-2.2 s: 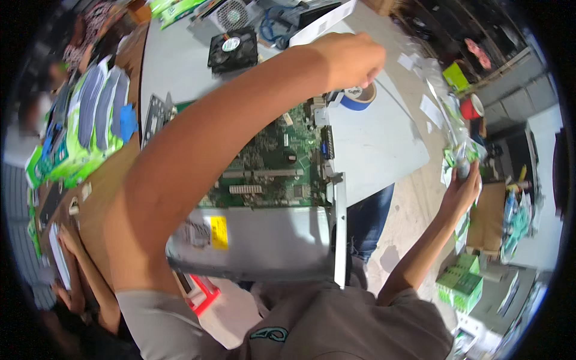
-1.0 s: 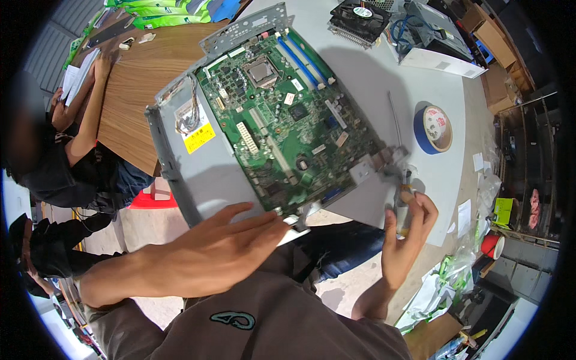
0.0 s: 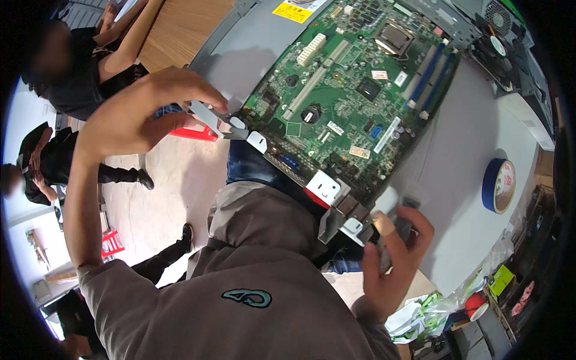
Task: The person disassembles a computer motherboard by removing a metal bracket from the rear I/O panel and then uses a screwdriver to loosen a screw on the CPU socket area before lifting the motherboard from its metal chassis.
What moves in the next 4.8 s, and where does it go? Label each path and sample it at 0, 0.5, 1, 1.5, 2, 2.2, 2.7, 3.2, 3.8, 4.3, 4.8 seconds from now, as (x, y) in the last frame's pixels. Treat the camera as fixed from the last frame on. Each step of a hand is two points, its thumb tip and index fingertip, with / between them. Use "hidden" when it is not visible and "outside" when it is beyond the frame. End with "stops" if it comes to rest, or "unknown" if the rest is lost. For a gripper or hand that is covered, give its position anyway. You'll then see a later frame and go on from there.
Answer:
plastic-wrapped electric screwdriver: (407, 209) (437, 211) (439, 205) stops
gray metal computer chassis: (279, 63) (284, 50) (294, 56) (294, 56) (294, 56) (294, 56) (294, 56) (258, 108) (252, 126) (244, 126) (279, 64)
green motherboard: (347, 99) (351, 98) (352, 100) (352, 100) (352, 100) (352, 100) (352, 100) (352, 141) (344, 150) (338, 120) (349, 91)
left hand: (184, 119)/(212, 109) (263, 56)/(268, 65) (275, 68)/(263, 70) (245, 67)/(251, 65) (274, 204)/(284, 175) (286, 214)/(295, 180) (295, 215)/(302, 175) (297, 213)/(302, 176) (290, 214)/(290, 176) (274, 206)/(282, 185) (303, 207)/(325, 173)
right hand: (373, 245)/(376, 222) (412, 242)/(427, 217) (410, 247)/(424, 222) (403, 241)/(427, 215) (433, 240)/(455, 215) (438, 246)/(460, 221) (419, 257)/(443, 245) (358, 213)/(398, 203) (351, 210)/(393, 197) (351, 207)/(396, 202) (333, 235)/(362, 229)

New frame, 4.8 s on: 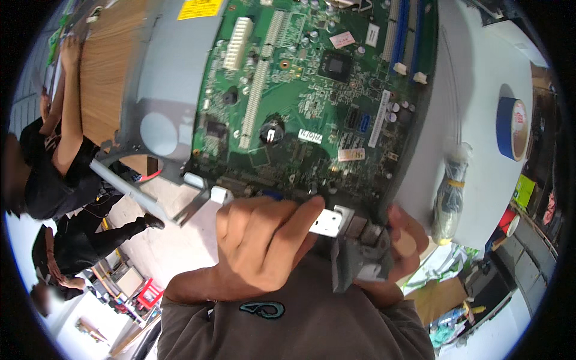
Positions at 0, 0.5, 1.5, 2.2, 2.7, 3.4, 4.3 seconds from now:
gray metal computer chassis: (203, 85) (206, 63) (203, 76) (213, 44) (216, 62) (236, 61) (234, 63)
green motherboard: (306, 81) (309, 67) (307, 80) (310, 55) (323, 66) (339, 78) (336, 75)
left hand: (303, 233)/(313, 199) (307, 230)/(313, 203) (312, 234)/(315, 201) (266, 256)/(280, 214) outside outside outside
right hand: (346, 246)/(376, 234) (360, 240)/(371, 244) (347, 252)/(366, 244) (400, 260)/(405, 234) unknown

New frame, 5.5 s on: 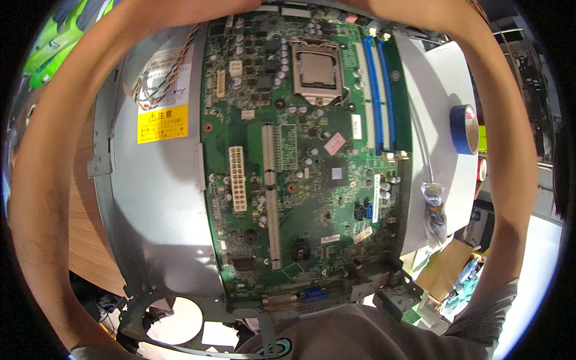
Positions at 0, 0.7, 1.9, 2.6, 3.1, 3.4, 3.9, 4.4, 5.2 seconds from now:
gray metal computer chassis: (200, 166) (187, 177) (224, 171) (229, 174) (217, 177) (205, 183) (190, 184) stops
green motherboard: (308, 162) (291, 161) (321, 154) (328, 153) (316, 159) (307, 163) (298, 164) (292, 164) (298, 167)
left hand: (266, 1)/(258, 2) (246, 3)/outside outside/(222, 1) outside outside (251, 2)/(232, 6) outside/(209, 5) outside/(212, 4) outside/(221, 8)
right hand: outside (405, 78)/(398, 32) (401, 62)/(390, 28) (403, 59)/(390, 30) (403, 61)/(392, 30) (403, 64)/(392, 31) (403, 66)/(388, 33) (406, 68)/(391, 32) (405, 70)/(394, 33)

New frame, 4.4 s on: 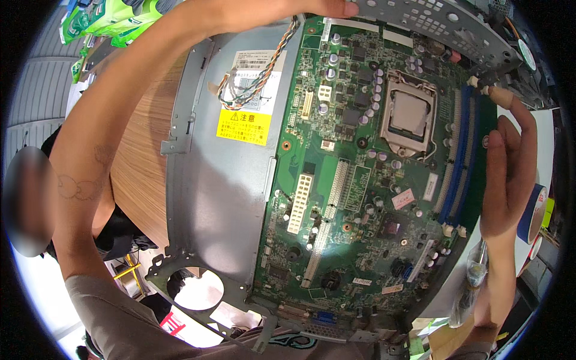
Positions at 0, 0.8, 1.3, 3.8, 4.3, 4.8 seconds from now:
gray metal computer chassis: (265, 175) (267, 175) (266, 172) (251, 251) (257, 296) outside
green motherboard: (367, 193) (371, 195) (368, 194) (348, 265) (348, 306) outside
left hand: outside/(320, 9) outside/(329, 14) (324, 24)/(320, 16) (232, 293)/(225, 289) (257, 304)/(246, 299) outside
right hand: (503, 138)/(498, 91) (501, 139)/(500, 91) (500, 137)/(495, 90) (501, 152)/(500, 112) (391, 331)/(406, 325) unknown

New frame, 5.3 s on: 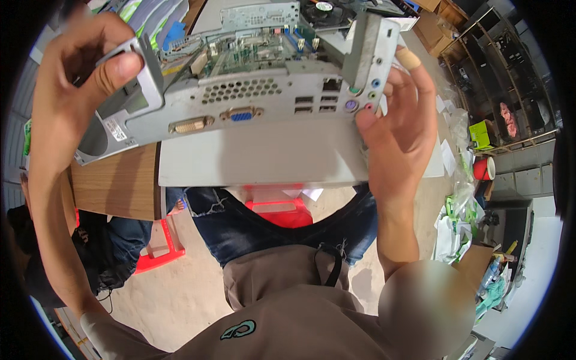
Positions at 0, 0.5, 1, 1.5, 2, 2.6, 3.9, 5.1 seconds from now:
gray metal computer chassis: (176, 90) (173, 70) (189, 53) (157, 93) (168, 121) (186, 142) (223, 149) (238, 167)
green motherboard: (256, 56) (261, 43) (270, 47) (236, 53) (241, 65) (260, 75) (264, 88) (263, 115)
left hand: (142, 62)/(125, 62) (128, 61)/(108, 65) (127, 85)/(105, 77) (134, 78)/(116, 65) (169, 84)/(145, 68) (198, 115)/(169, 85) (225, 137)/(196, 115) (234, 169)/(213, 153)
right hand: (361, 112)/(402, 50) (350, 99)/(389, 40) (344, 101)/(384, 45) (310, 125)/(411, 68) (299, 152)/(356, 102) (289, 142)/(337, 97) (309, 111)/(288, 103) (293, 143)/(280, 123)

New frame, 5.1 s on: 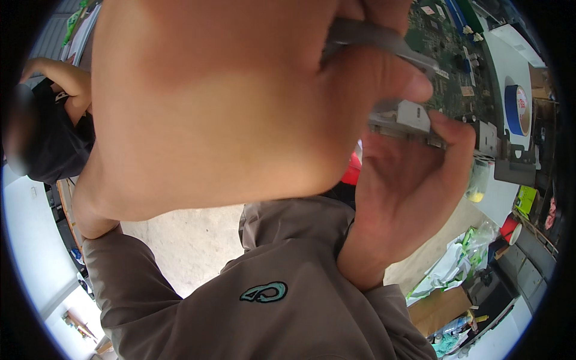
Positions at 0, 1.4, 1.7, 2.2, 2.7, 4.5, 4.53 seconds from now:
gray metal computer chassis: (387, 108) (332, 11) (336, 0) (328, 10) outside outside outside
green motherboard: (441, 54) (403, 48) (407, 60) (393, 110) (365, 120) (467, 46) (461, 36)
left hand: (373, 106)/(355, 61) (377, 120)/(356, 79) (355, 108)/(349, 72) (356, 97)/(333, 68) (318, 18)/(287, 1) (250, 1)/(241, 3) (249, 6)/(241, 7)
right hand: (447, 114)/(427, 73) (410, 167)/(410, 125) (397, 189)/(404, 145) (370, 239)/(381, 190) (347, 240)/(357, 190) (527, 185)/(522, 147) (527, 174)/(520, 139)

